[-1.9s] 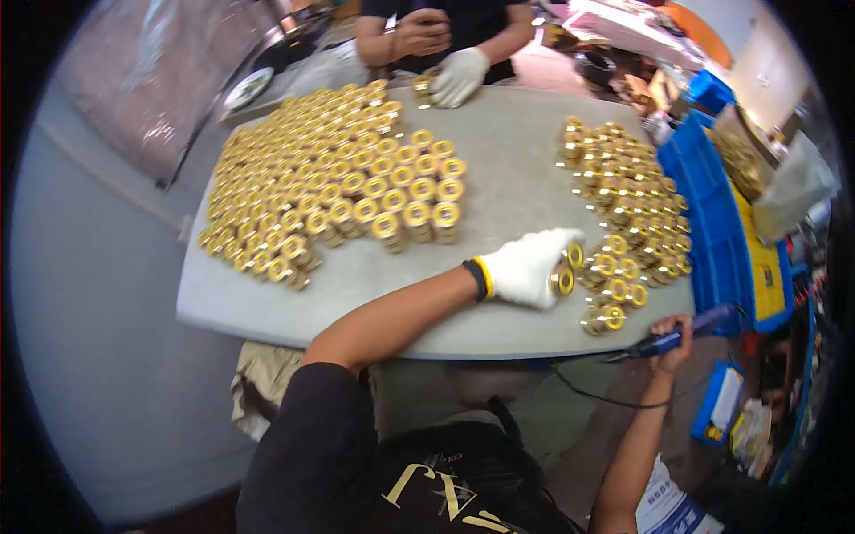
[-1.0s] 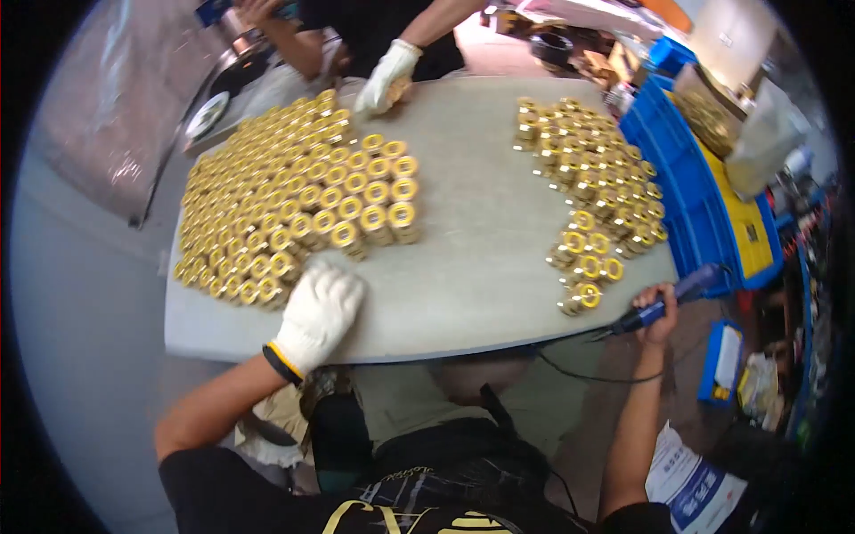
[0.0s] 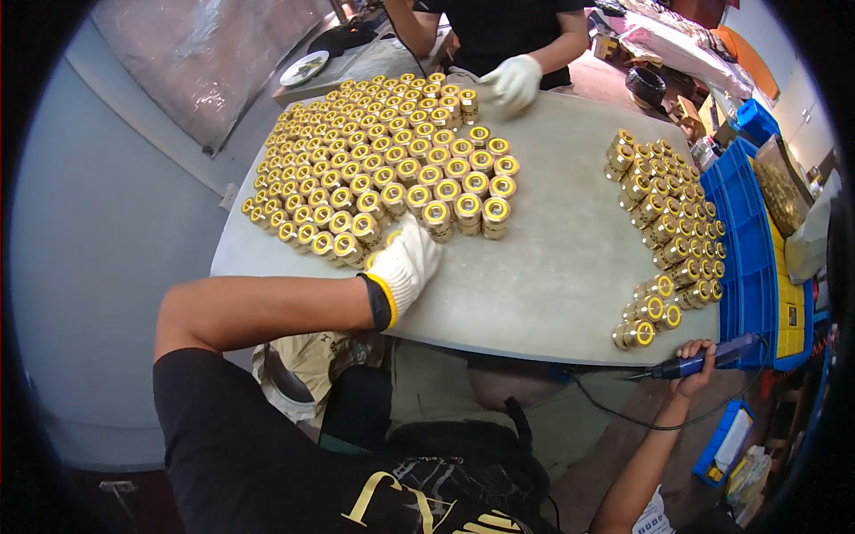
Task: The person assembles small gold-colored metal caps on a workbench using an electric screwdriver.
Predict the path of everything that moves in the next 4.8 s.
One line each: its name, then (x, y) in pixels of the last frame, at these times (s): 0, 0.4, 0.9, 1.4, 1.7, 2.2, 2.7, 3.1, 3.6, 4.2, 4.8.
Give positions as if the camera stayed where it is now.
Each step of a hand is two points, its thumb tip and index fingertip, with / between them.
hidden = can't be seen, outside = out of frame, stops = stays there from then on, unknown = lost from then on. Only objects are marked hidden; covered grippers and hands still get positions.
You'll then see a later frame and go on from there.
blue electric screwdriver: (697, 360) (696, 367) (695, 361) (699, 368) (696, 363) (700, 365) (696, 358) (698, 365) (697, 361) (700, 356) (723, 143)
bunch of gold caps: (641, 322) (641, 322) (651, 323) (573, 348) (397, 248) (403, 247) (412, 248) (412, 248) (412, 248) (412, 248) hidden
pair of gold caps: (664, 302) (664, 302) (664, 302) (664, 302) (664, 302) (664, 302) (664, 302) (656, 315) (452, 251) (479, 225) hidden
left hand: (414, 264)/(432, 238) (398, 275)/(417, 239) (622, 369)/(645, 286) (561, 343)/(587, 314) (421, 265)/(435, 235) (418, 284)/(428, 259) (626, 347)/(637, 251) (650, 325)/(662, 280) (461, 270)/(496, 250) (498, 306)/(531, 279) (607, 215)/(616, 196)
right hand: (712, 348)/(703, 344) (711, 351)/(703, 350) (707, 348)/(698, 350) (712, 354)/(703, 351) (710, 350)/(702, 346) (710, 351)/(701, 351) (703, 344)/(698, 343) (710, 351)/(700, 350) (708, 346)/(700, 345) (703, 347)/(697, 344) (740, 132)/(703, 125)

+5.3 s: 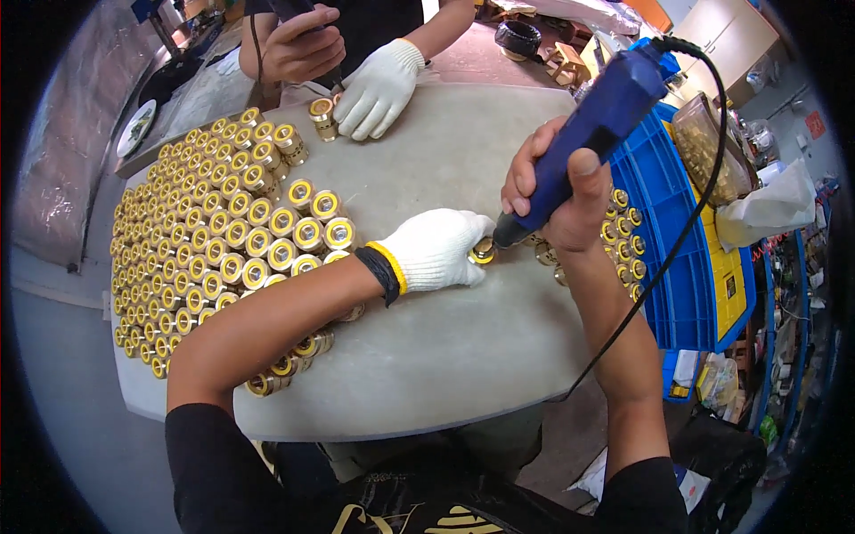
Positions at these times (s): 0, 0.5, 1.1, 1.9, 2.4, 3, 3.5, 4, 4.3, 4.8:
blue electric screwdriver: (583, 144) (608, 142) (593, 160) (573, 154) (646, 150) (627, 141) (604, 126) (602, 122) (619, 231) (620, 151)
gold metal cap: (482, 250) (484, 250) (486, 254) (486, 255) (481, 283) stops
left hand: (478, 269)/(482, 240) (480, 270)/(484, 241) (490, 275)/(480, 241) (492, 267)/(480, 244) (524, 258)/(519, 196) (526, 257)/(504, 226) (524, 258)/(500, 230) (521, 258)/(500, 227) (529, 252)/(517, 232) (527, 258)/(504, 232)
right hand: (592, 152)/(534, 144) (625, 167)/(556, 139) (533, 198)/(524, 180) (497, 161)/(503, 170) (652, 122)/(624, 133) (608, 125)/(581, 136) (578, 102)/(568, 127) (571, 109)/(559, 130) (533, 243)/(567, 202) (569, 162)/(565, 161)

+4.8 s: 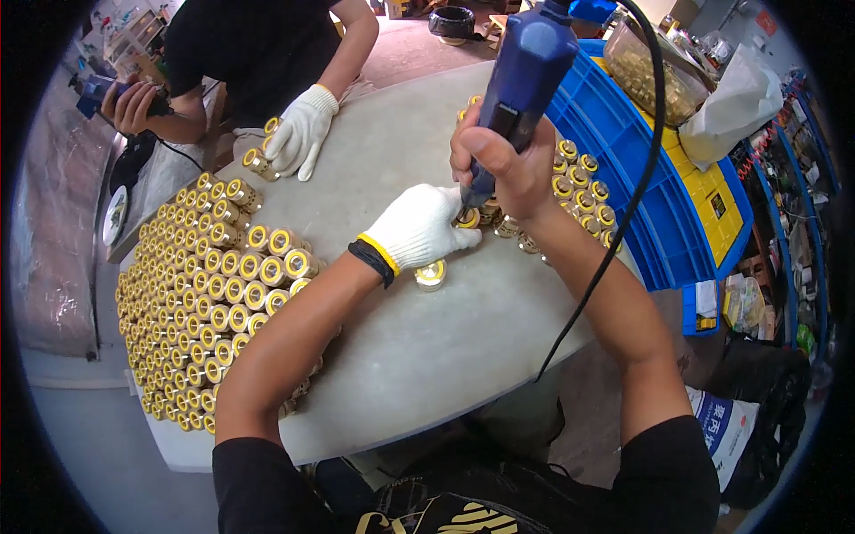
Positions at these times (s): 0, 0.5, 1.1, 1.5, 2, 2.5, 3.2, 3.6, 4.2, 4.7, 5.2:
blue electric screwdriver: (514, 104) (518, 107) (569, 91) (561, 95) (534, 99) (535, 100) (612, 119) (610, 123) (567, 115) (575, 118) (587, 124)
gold metal cap: (466, 219) (468, 219) (462, 270) stops
gold metal cap: hidden hidden (498, 193) (495, 207) (494, 211) (495, 214) hidden hidden hidden hidden hidden
left hand: (479, 237)/(452, 219) (478, 234)/(458, 216) (499, 213)/(486, 171) (486, 226)/(480, 189) (490, 232)/(469, 210) (492, 229)/(475, 209) (520, 235)/(512, 189) (521, 248)/(505, 207) (522, 243)/(500, 223) (523, 248)/(496, 224) (516, 245)/(504, 225)
right hand: (459, 135)/(463, 135) (461, 115)/(465, 117) (548, 65)/(540, 89) (525, 85)/(519, 108) (473, 136)/(485, 130) (470, 117)/(483, 117) (592, 94)/(575, 111) (575, 117)/(558, 128) (510, 165)/(514, 152) (519, 147)/(533, 155) (545, 126)/(550, 137)

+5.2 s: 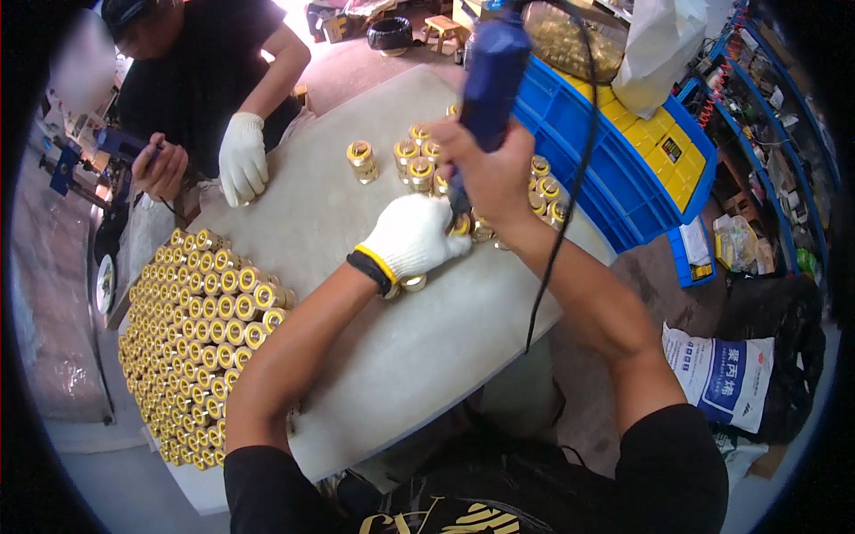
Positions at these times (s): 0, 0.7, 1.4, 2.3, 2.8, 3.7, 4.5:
blue electric screwdriver: (485, 104) (562, 118) (526, 109) (515, 117) (577, 132) (583, 130) (563, 137)
left hand: (462, 238)/(447, 221) (486, 237)/(475, 207) (485, 250)/(471, 224) (488, 249)/(460, 232) (477, 251)/(464, 231) (512, 258)/(496, 230) (510, 257)/(496, 233)
right hand: (440, 118)/(454, 127) (539, 103)/(525, 118) (472, 158)/(475, 141) (455, 150)/(466, 147) (533, 122)/(527, 132) (539, 144)/(535, 142) (504, 159)/(515, 157)

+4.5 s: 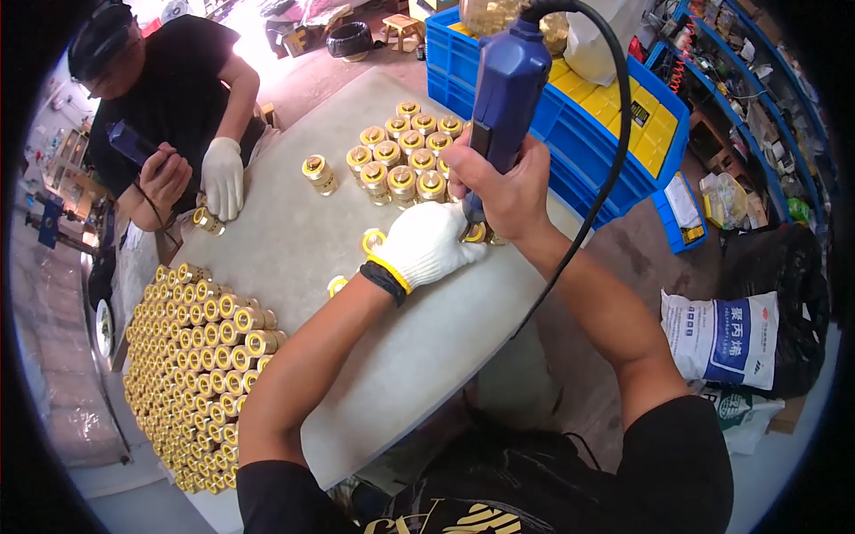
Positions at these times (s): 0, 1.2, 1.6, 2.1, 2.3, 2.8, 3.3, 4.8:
blue electric screwdriver: (501, 117) (575, 121) (555, 130) (571, 138) (564, 136) (592, 106) (423, 62) (377, 78)
gold metal cap: (473, 234) hidden hidden hidden hidden hidden (444, 269) (444, 269)
gold metal cap: hidden (501, 237) (503, 241) (503, 243) (505, 243) (480, 266) (476, 273) (476, 273)
gold metal cap: hidden hidden hidden hidden hidden hidden (406, 181) (407, 202)
left hand: (478, 248)/(461, 226) (501, 251)/(493, 216) (508, 254)/(488, 236) (508, 257)/(492, 237) (512, 254)/(496, 238) (480, 274)/(472, 256) (410, 198)/(398, 166) (423, 215)/(391, 207)
right hand: (440, 151)/(454, 146) (542, 124)/(528, 132) (488, 172)/(501, 158) (513, 160)/(515, 167) (499, 154)/(510, 160) (618, 73)/(569, 87) (386, 52)/(394, 68) (329, 112)/(356, 112)

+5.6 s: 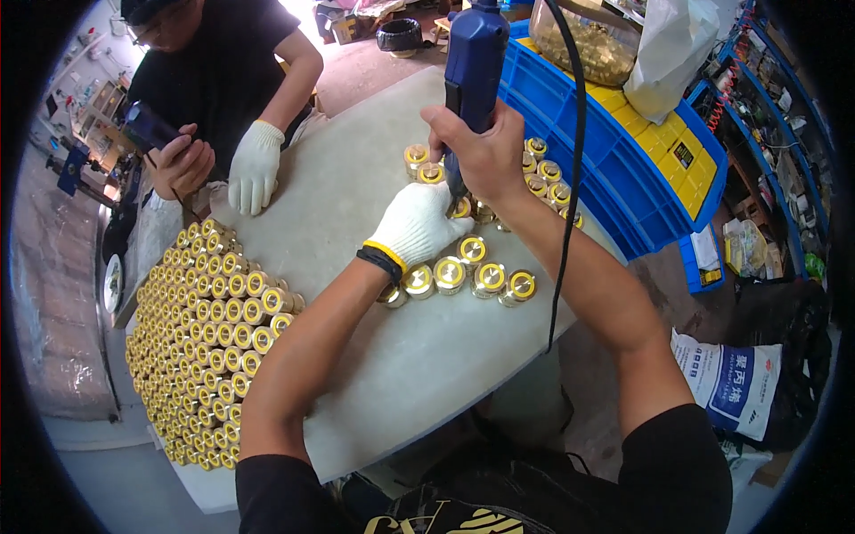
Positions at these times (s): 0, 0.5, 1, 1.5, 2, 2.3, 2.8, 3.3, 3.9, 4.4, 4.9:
blue electric screwdriver: (470, 93) (566, 83) (546, 85) (521, 90) (522, 91) (528, 102) (598, 102) (592, 113) (552, 106) (567, 110) (628, 124)
gold metal cap: (460, 210) (452, 227) hidden hidden hidden hidden hidden hidden hidden hidden hidden
gold metal cap: (513, 210) (513, 210) (513, 210) (513, 210) (513, 210) (514, 209) (514, 206) (514, 218) (515, 220) (515, 221) (514, 232)
left hand: (472, 222)/(447, 210) (464, 240)/(461, 217) (494, 209)/(478, 180) (503, 227)/(469, 216) (498, 227)/(466, 216) (498, 224)/(473, 211) (519, 234)/(487, 207) (519, 233)/(489, 213) (517, 233)/(505, 204) (520, 237)/(497, 218) (525, 252)/(508, 228)
right hand: (418, 116)/(436, 124) (544, 54)/(533, 78) (509, 72)/(510, 95) (471, 109)/(482, 111) (474, 116)/(478, 121) (478, 107)/(487, 117) (579, 79)/(566, 94) (563, 100)/(554, 117) (495, 141)/(510, 132) (514, 127)/(524, 130) (606, 103)/(588, 117)

